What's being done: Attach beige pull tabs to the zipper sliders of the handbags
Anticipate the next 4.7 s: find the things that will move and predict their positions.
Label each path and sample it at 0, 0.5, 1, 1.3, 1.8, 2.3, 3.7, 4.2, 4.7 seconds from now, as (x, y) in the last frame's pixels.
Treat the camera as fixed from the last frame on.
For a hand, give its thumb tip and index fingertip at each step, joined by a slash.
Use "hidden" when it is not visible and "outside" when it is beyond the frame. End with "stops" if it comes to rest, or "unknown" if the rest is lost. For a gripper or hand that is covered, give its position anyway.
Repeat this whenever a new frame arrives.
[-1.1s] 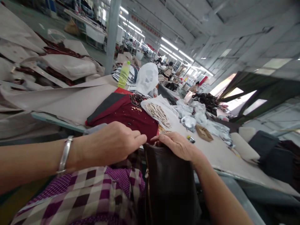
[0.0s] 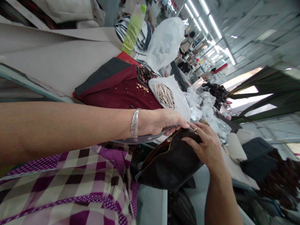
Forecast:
dark brown leather handbag: (170, 161) (189, 154) (200, 181) (146, 185) (131, 163) (102, 183) (110, 115) (111, 113) (104, 116)
beige pull tab: hidden hidden hidden hidden hidden (129, 172) (136, 108) stops
right hand: (185, 137)/(188, 128) (153, 145)/(175, 140) (215, 159)/(206, 144) (187, 168)/(164, 169) (146, 149)/(129, 134) (133, 184)/(128, 187) (133, 106)/(130, 108) (132, 106)/(129, 111) (131, 107)/(130, 111)

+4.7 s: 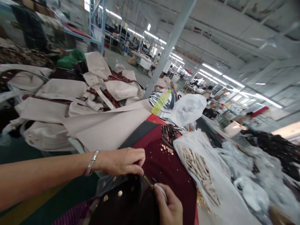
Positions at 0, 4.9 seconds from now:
dark brown leather handbag: (127, 203) outside
beige pull tab: (161, 191) (137, 196)
left hand: (146, 176)/(139, 169) (100, 126)/(94, 129)
right hand: (158, 188)/(155, 190) (147, 165)/(146, 153)

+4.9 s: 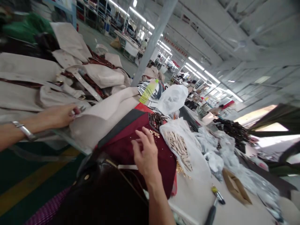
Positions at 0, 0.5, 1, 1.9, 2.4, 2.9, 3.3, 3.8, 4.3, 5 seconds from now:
dark brown leather handbag: (108, 197) (108, 197) (92, 217) outside (107, 221) (99, 223) outside outside outside outside
beige pull tab: (127, 167) (124, 169) (121, 170) (133, 192) (137, 184) (130, 183) (135, 188) (135, 188) (135, 188) (136, 185)
pink thread snips: (78, 111) (110, 166) (131, 171) (156, 182) (158, 185) (138, 192) (128, 192) (129, 190) (131, 194) (131, 193)
left hand: (84, 111)/(76, 114) (96, 175)/(95, 172) (102, 168)/(103, 160) (113, 192)/(112, 192) (128, 178)/(125, 179) (124, 180)/(123, 181) (122, 181)/(122, 184) (123, 181)/(122, 187) (126, 185)/(124, 191) (129, 182)/(123, 190)
right hand: (136, 143)/(135, 133) (112, 178)/(113, 165) (127, 170)/(126, 161) (150, 185)/(148, 173) (155, 190)/(151, 177) (136, 200)/(139, 184) (127, 200)/(129, 192) (128, 198)/(130, 191) (132, 200)/(134, 191) (133, 200)/(132, 192)

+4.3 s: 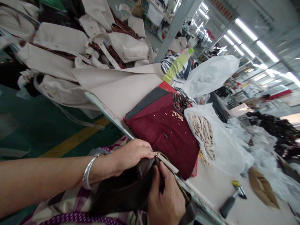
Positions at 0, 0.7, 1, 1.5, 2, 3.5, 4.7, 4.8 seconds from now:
dark brown leather handbag: (126, 187) (128, 188) (126, 188) (127, 185) (127, 184) (129, 192) (133, 188) (134, 187)
beige pull tab: (168, 163) (167, 159) (164, 165) (163, 160) stops
left hand: (154, 156)/(151, 161) (156, 155)/(149, 159) (158, 154)/(148, 157) (156, 145)/(145, 155) (156, 144)/(146, 154) (155, 155)/(152, 160) (153, 154)/(151, 160) (152, 153)/(150, 159)
right hand: (158, 170)/(160, 163) (160, 170)/(158, 164) (158, 174)/(157, 169) (157, 172)/(156, 166) (157, 170)/(157, 164) (160, 166)/(158, 158) (160, 162)/(154, 166) (159, 162)/(153, 168)

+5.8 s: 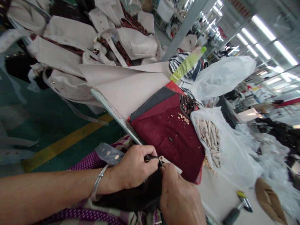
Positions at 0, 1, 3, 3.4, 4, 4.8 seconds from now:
dark brown leather handbag: (134, 196) (130, 196) (154, 180) (154, 164) (136, 180) (137, 193)
beige pull tab: (172, 166) (172, 166) (172, 166) (172, 166) (157, 155) (160, 153)
pink thread snips: (161, 164) (160, 165) (178, 160) (163, 98) (141, 93) (141, 93)
left hand: (157, 161)/(154, 166) (157, 160)/(153, 165) (155, 159)/(152, 162) (148, 161)/(150, 160) (150, 158)/(150, 160) (152, 162)/(150, 164)
right hand: (167, 172)/(163, 180) (164, 172)/(163, 164) (179, 159)/(175, 152) (164, 101)/(164, 100) (164, 161)/(159, 158) (160, 157)/(154, 159)

